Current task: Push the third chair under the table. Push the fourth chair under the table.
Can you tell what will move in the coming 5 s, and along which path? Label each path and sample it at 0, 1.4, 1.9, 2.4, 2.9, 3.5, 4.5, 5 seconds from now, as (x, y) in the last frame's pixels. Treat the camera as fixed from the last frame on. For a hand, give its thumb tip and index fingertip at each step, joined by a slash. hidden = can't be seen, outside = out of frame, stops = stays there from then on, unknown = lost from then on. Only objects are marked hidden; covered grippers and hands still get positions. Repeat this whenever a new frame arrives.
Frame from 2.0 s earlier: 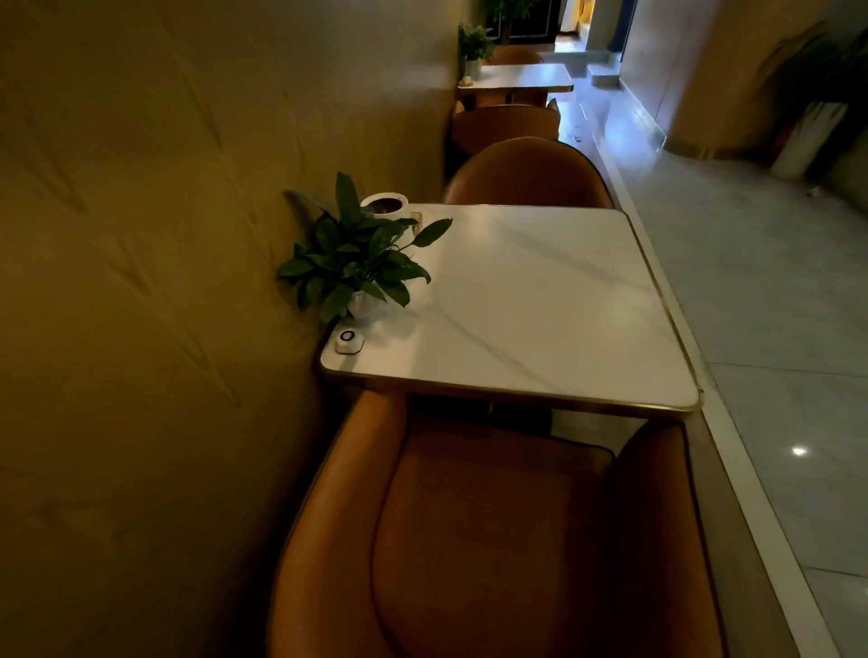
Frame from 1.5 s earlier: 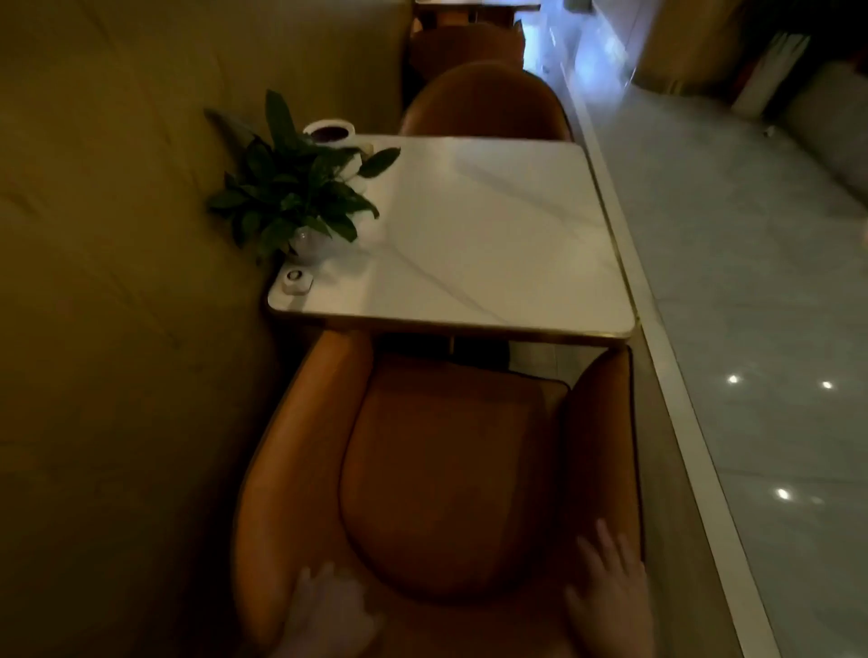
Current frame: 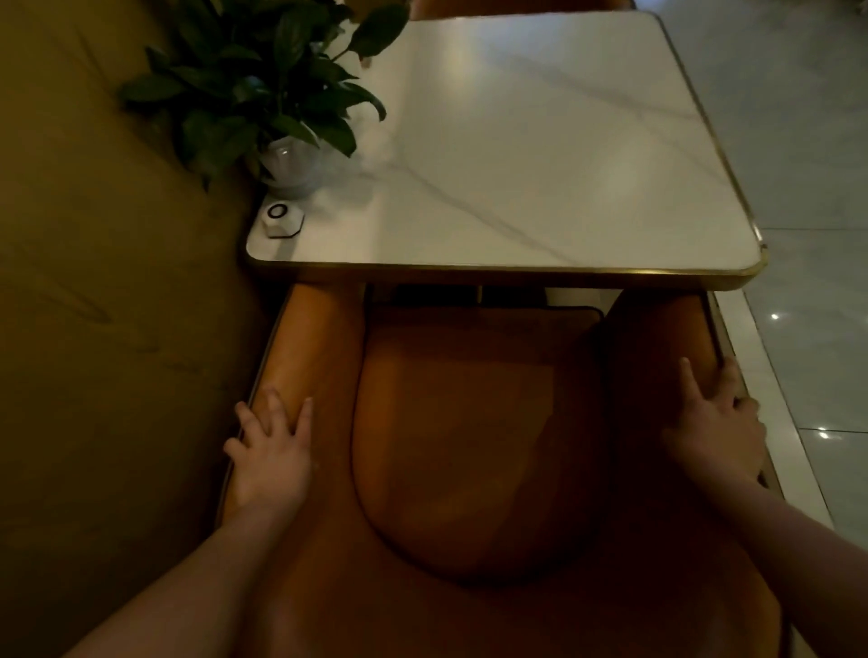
orange leather armchair: (481, 488) (477, 468) (479, 475) (459, 474) stops
left hand: (320, 453)/(306, 393) (284, 456)/(292, 403) (339, 426)/(314, 374) (427, 463)/(394, 406) (544, 477)/(512, 410) outside outside outside
right hand: (667, 432)/(686, 360) (664, 423)/(686, 350) (643, 399)/(675, 346) (676, 422)/(685, 376) (814, 455)/(796, 413) outside outside outside

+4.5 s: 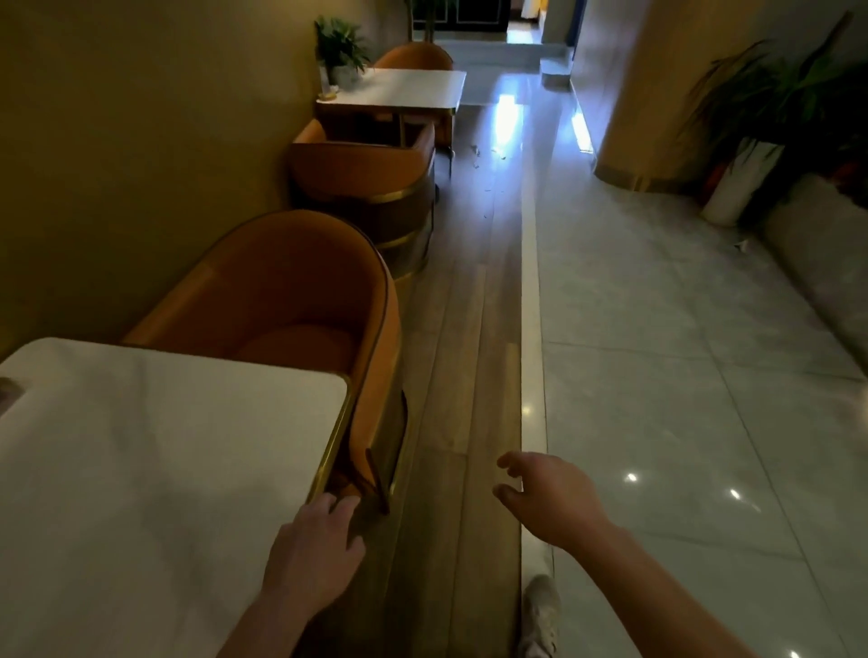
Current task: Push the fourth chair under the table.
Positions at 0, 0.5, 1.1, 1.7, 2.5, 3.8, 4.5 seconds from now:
orange leather armchair: (285, 319) (285, 319) (285, 319) (285, 319) (285, 319) (287, 293) (284, 297)
left hand: (374, 511)/(367, 468) (414, 310)/(399, 298) (361, 227)/(345, 225) (331, 224)/(315, 237) (303, 235)/(310, 244) (317, 238)/(327, 244) (335, 249)/(341, 263)
right hand: (491, 468)/(496, 442) (478, 267)/(471, 260) (399, 187)/(393, 188) (318, 182)/(313, 190) (246, 233)/(237, 242) (243, 250)/(209, 262) (241, 255)/(223, 265)

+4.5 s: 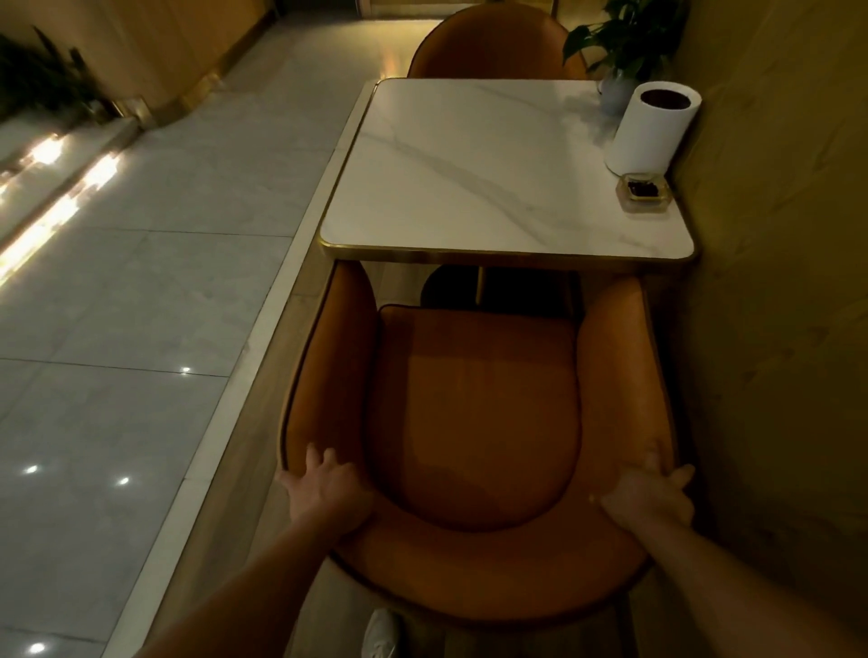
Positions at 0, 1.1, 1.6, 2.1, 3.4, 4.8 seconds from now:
orange leather armchair: (475, 441) hidden hidden hidden (515, 427) (533, 436)

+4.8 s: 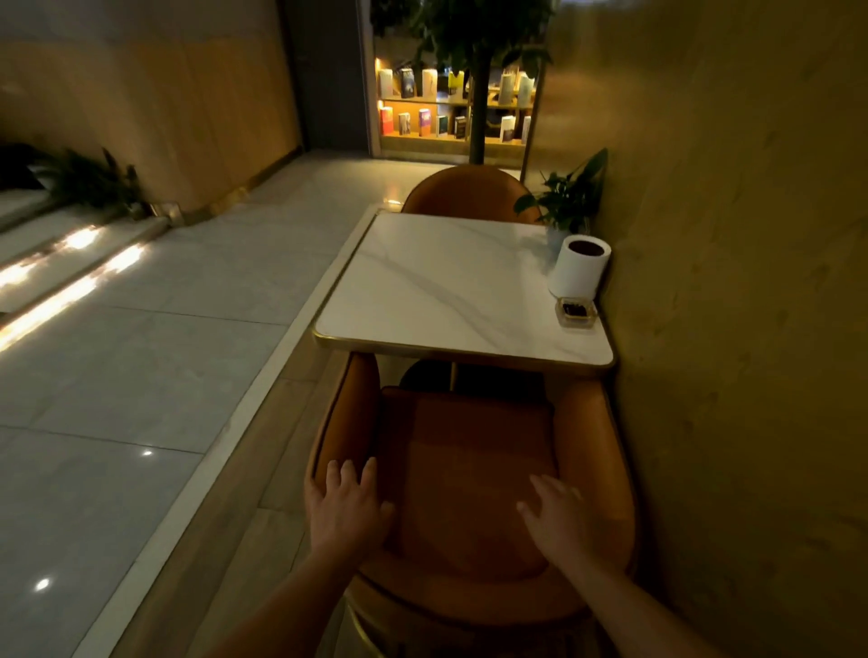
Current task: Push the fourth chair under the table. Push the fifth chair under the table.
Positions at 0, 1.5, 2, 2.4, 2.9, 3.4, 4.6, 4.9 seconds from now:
left hand: (391, 493)/(370, 446) outside unknown
right hand: (518, 495)/(531, 466) outside outside unknown

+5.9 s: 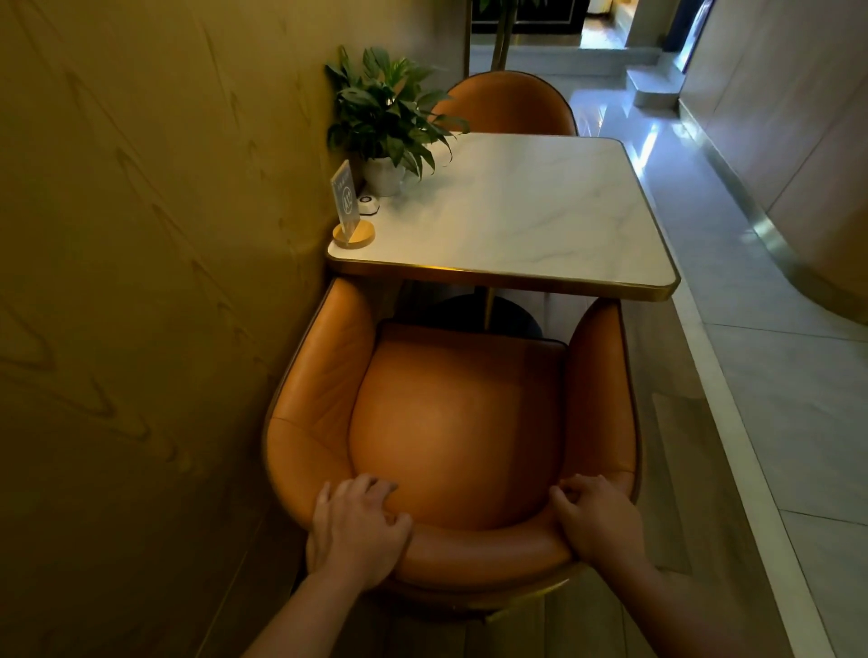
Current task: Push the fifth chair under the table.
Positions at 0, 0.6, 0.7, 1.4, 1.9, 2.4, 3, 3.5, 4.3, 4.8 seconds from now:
orange leather armchair: (454, 441) (449, 445) (448, 444) (457, 438) (443, 426) stops
left hand: (409, 501)/(397, 475) (409, 502)/(401, 482) (408, 502)/(402, 483) (419, 493)/(410, 472) (417, 475)/(401, 438) (419, 432)/(401, 374) (454, 415)/(427, 363) (530, 394)/(496, 342) (608, 306)/(577, 255) (721, 265)/(684, 224)
right hand: (554, 481)/(553, 490) (554, 484)/(552, 497) (555, 484)/(551, 498) (558, 469)/(561, 477) (533, 449)/(543, 435) (514, 421)/(531, 407) (551, 405)/(561, 386) (631, 388)/(632, 367) (728, 299)/(722, 285) (830, 250)/(814, 233)

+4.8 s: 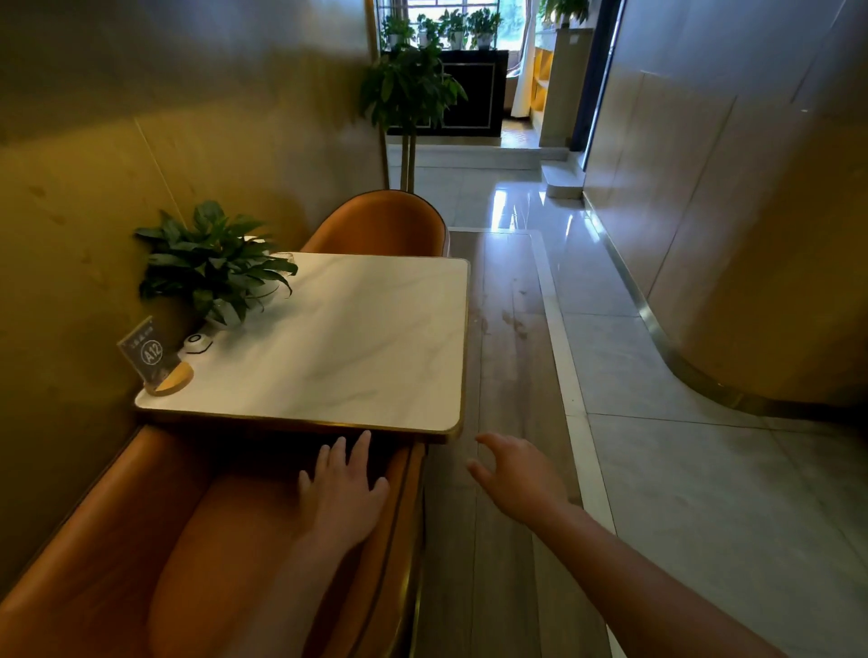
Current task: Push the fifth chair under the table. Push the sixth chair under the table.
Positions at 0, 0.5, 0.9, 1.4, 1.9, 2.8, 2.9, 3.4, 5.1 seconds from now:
left hand: (385, 465)/(364, 420) (446, 368)/(428, 345) (470, 316)/(453, 303) (494, 263)/(474, 255) (475, 226)/(458, 223) (448, 201)/(434, 205) (442, 202)/(429, 206) (421, 207)/(412, 217) unknown
right hand: (466, 453)/(474, 427) (510, 352)/(513, 340) (521, 297)/(522, 292) (528, 233)/(525, 233) (495, 202)/(491, 203) (450, 176)/(449, 180) (441, 177)/(438, 180) (399, 183)/(394, 189) unknown

